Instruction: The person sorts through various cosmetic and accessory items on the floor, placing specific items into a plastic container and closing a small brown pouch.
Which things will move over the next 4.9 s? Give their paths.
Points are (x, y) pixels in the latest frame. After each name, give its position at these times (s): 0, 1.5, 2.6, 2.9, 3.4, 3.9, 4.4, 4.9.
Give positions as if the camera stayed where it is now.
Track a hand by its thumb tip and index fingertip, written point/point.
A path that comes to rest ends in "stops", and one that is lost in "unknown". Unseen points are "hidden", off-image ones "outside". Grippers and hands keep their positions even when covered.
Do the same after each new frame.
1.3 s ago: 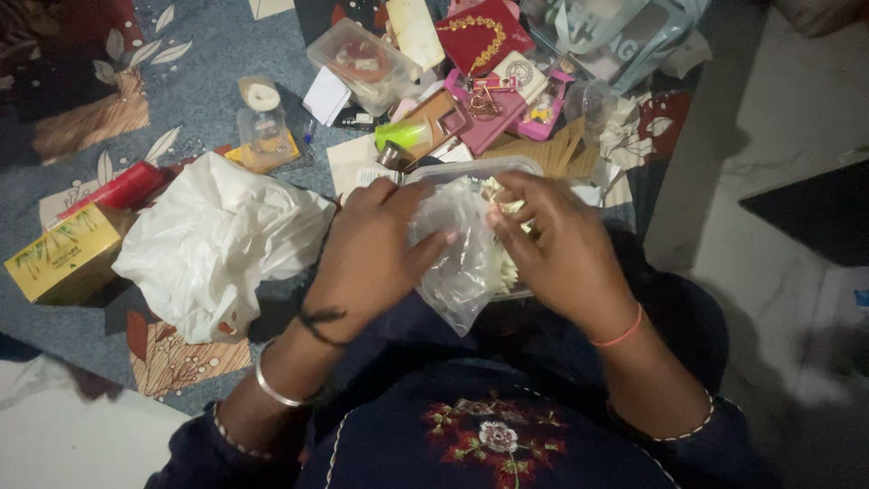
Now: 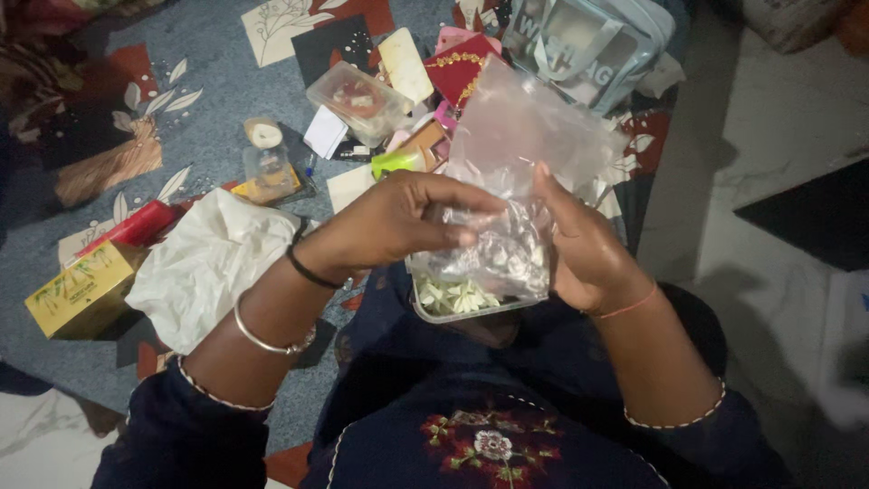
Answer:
clear plastic container: (475, 272) (475, 272) (475, 272) (475, 272) (475, 272) (452, 258) (478, 266) (462, 266)
small clear plastic bag: (516, 183) (510, 210) (611, 183) (582, 220) (507, 215) (502, 208) (536, 244) (526, 232)
left hand: (474, 246)/(500, 217) (449, 184)/(469, 172) (523, 201)/(521, 170) (490, 294)/(481, 273) (488, 299)/(470, 278) (471, 299)/(463, 281) (468, 263)/(464, 249) (476, 222)/(480, 215)
right hand: (542, 170)/(492, 187) (546, 214)/(562, 194) (613, 209)/(602, 170) (565, 246)/(572, 205) (508, 257)/(515, 221) (509, 284)/(500, 232) (541, 243)/(518, 216) (531, 278)/(518, 241)

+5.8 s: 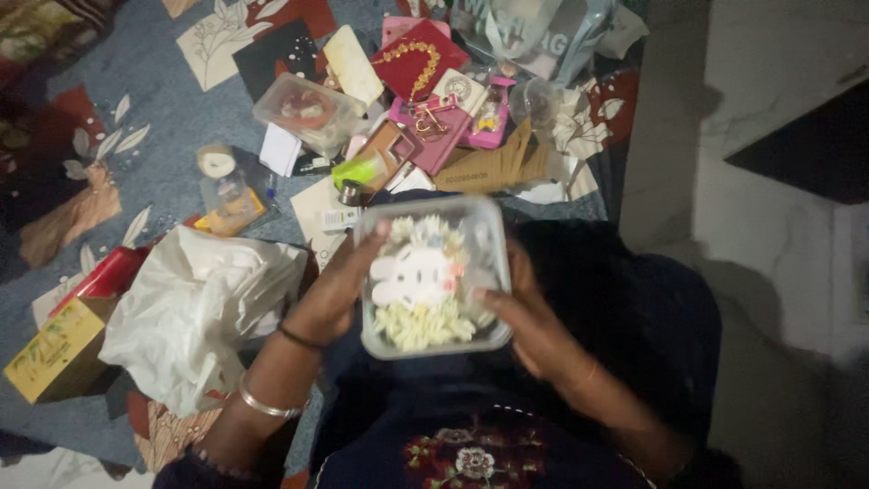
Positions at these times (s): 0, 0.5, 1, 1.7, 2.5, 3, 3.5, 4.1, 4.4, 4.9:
clear plastic container: (434, 277) (516, 121) (468, 145) (540, 33) (226, 323) (395, 258) (456, 233) (461, 225) (457, 225) (452, 238)
cream fluffy scrunchie: hidden hidden hidden hidden hidden (610, 19) (504, 165) (477, 165) (466, 166) (472, 177)
dark brown printed lid: hidden hidden hidden hidden (357, 191) (409, 115) hidden hidden hidden hidden
left hand: (391, 231)/(414, 222) (471, 116)/(491, 96) (421, 130)/(426, 125) (478, 64)/(510, 54) (231, 316)/(268, 269) (292, 303)/(326, 253) (411, 241)/(439, 217) (433, 252)/(407, 198) (422, 247)/(404, 193) (395, 216)/(386, 177)
right hand: (484, 295)/(490, 241) (567, 134)/(552, 129) (518, 151)/(510, 146) (621, 76)/(616, 45) (524, 136)/(524, 129) (557, 76)/(593, 57) (498, 198)/(527, 147) (476, 200)/(492, 181) (487, 208)/(468, 183) (417, 273)/(414, 236)

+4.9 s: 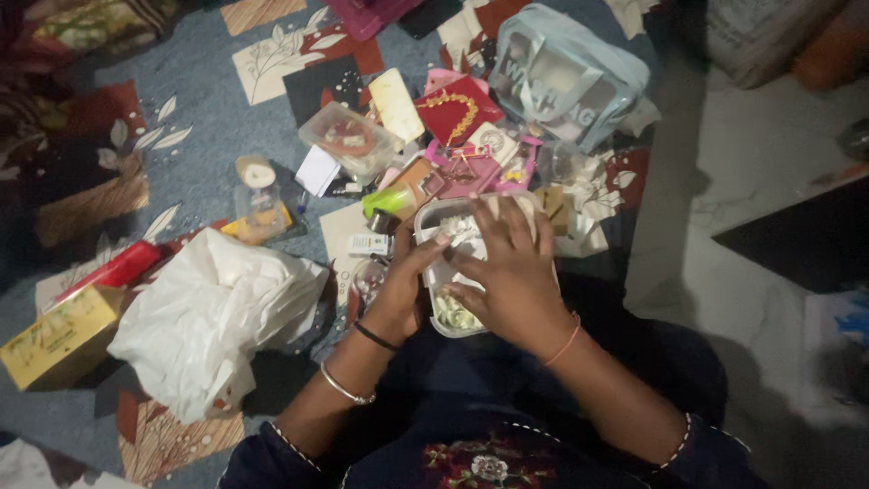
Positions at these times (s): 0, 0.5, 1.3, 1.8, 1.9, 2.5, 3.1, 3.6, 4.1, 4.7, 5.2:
clear plastic container: (485, 264) (455, 273) (446, 289) (448, 285) (450, 282) (463, 285) (463, 277) (461, 276) (450, 291) (460, 276) (465, 274)
cream fluffy scrunchie: (513, 211) (470, 226) (483, 224) stops
gold metal claw clip: (462, 166) (462, 166) (462, 166) (457, 165) (461, 168) (470, 253) (441, 307) (436, 310) (444, 301) stops
left hand: (440, 237)/(429, 203) (405, 269)/(411, 231) (398, 277)/(403, 255) (404, 270)/(412, 249) (406, 265)/(415, 243) (413, 271)/(414, 240) (416, 266)/(417, 237) (414, 266)/(415, 235) (403, 281)/(405, 246) (412, 258)/(417, 230) (415, 258)/(420, 227)
right hand: (454, 291)/(455, 257) (492, 243)/(475, 216) (454, 180)/(463, 172) (449, 188)/(451, 174) (455, 194)/(458, 183) (484, 258)/(476, 250) (468, 304)/(456, 293) (454, 303)/(447, 294) (550, 178)/(552, 158) (504, 201)/(505, 199) (484, 223)/(484, 216)

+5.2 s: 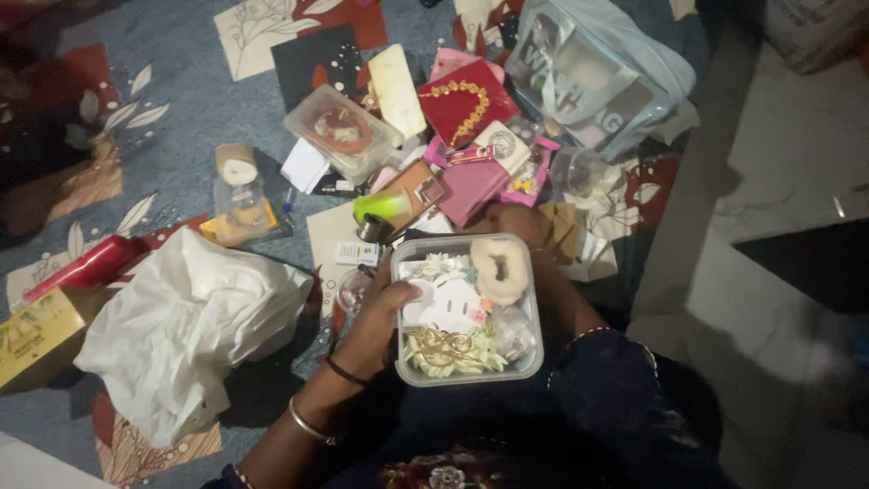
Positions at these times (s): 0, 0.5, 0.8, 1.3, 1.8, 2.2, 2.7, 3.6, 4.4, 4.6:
clear plastic container: (467, 308) (468, 302) (471, 304) (474, 308) (478, 308) (483, 326) (471, 314) (466, 308) (460, 306) (464, 301)
thin gold hair pin: hidden hidden hidden (554, 231) (443, 328) (433, 327) stops
small pink rectangular box: (471, 155) (471, 155) (471, 155) (471, 155) (471, 155) (471, 155) (447, 152) (509, 277) (522, 328) (535, 330)
left hand: (412, 291)/(419, 248) (413, 289)/(421, 248) (416, 291)/(423, 252) (422, 285)/(426, 255) (424, 289)/(427, 259) (429, 310)/(426, 266) (416, 294)/(410, 258) (414, 299)/(413, 258) (404, 305)/(406, 263) (406, 292)/(413, 250)
right hand: (489, 225)/(489, 217) (490, 244)/(488, 236) (515, 236)/(514, 228) (574, 230)/(582, 217) (469, 335)/(455, 330) (499, 164)/(498, 149) (458, 157)/(447, 144) (520, 298)/(541, 296) (522, 345)/(544, 350) (533, 346)/(540, 328)

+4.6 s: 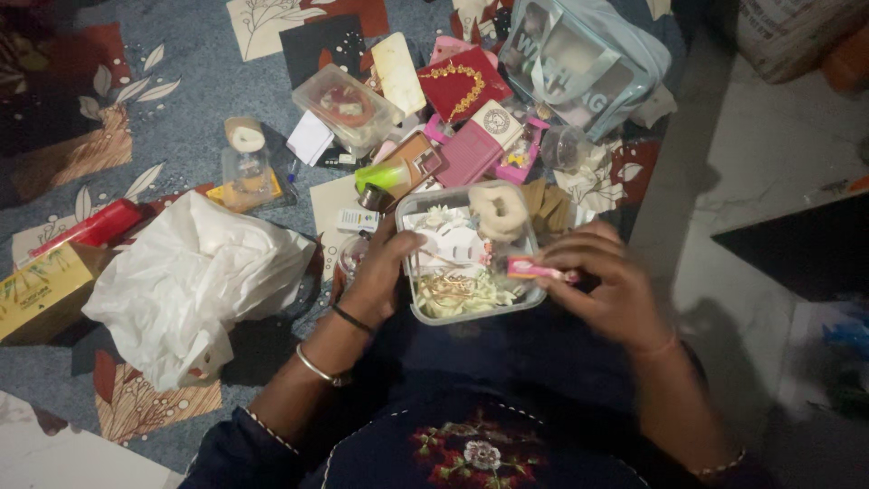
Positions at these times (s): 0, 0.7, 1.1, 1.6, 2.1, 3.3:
clear plastic container: (470, 253) (468, 251) (474, 255) (469, 251) (434, 218) (450, 287)
small pink rectangular box: (538, 269) (494, 298) (503, 300) stops
dark brown printed lid: hidden hidden hidden (380, 154) (504, 284) (517, 282)
left hand: (418, 239)/(423, 207) (418, 235)/(423, 202) (425, 233)/(435, 210) (320, 191)/(322, 196) (450, 330)/(452, 339) (409, 284)/(401, 232)
right hand: (536, 280)/(542, 262) (517, 305)/(509, 302) (535, 241)/(529, 207) (527, 242)/(512, 211) (555, 203)/(508, 216) (557, 267)/(542, 243)

